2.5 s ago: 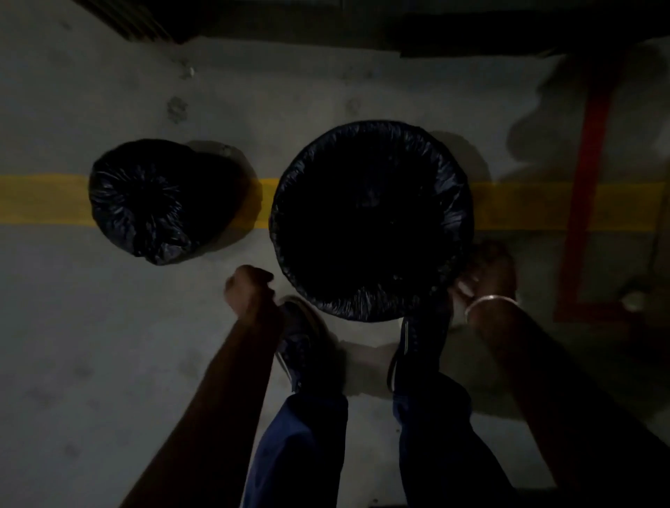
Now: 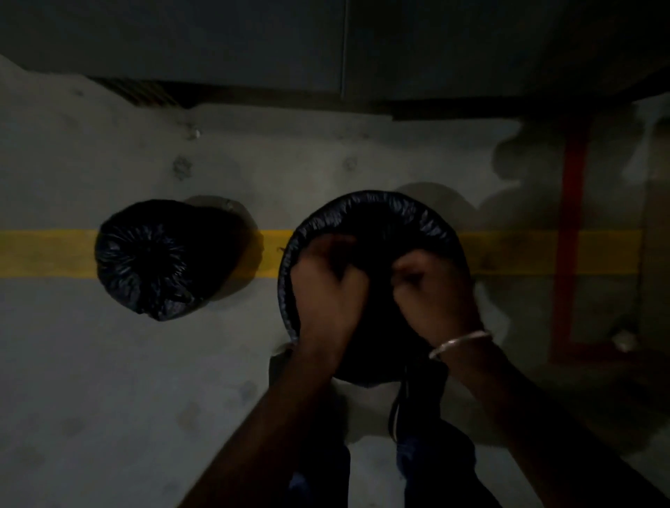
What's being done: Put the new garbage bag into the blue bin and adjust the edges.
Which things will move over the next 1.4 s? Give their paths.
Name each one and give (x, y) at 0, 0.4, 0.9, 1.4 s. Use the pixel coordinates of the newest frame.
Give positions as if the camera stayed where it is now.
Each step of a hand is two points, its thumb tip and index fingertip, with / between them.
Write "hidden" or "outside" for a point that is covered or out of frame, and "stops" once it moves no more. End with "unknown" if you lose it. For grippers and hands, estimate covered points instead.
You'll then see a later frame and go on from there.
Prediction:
left hand: (352, 262)/(354, 241) (299, 198)/(310, 219) (263, 320)/(283, 329) (263, 317)/(282, 320)
right hand: (392, 279)/(389, 267) (440, 170)/(424, 213) (499, 323)/(442, 317) (495, 336)/(449, 325)

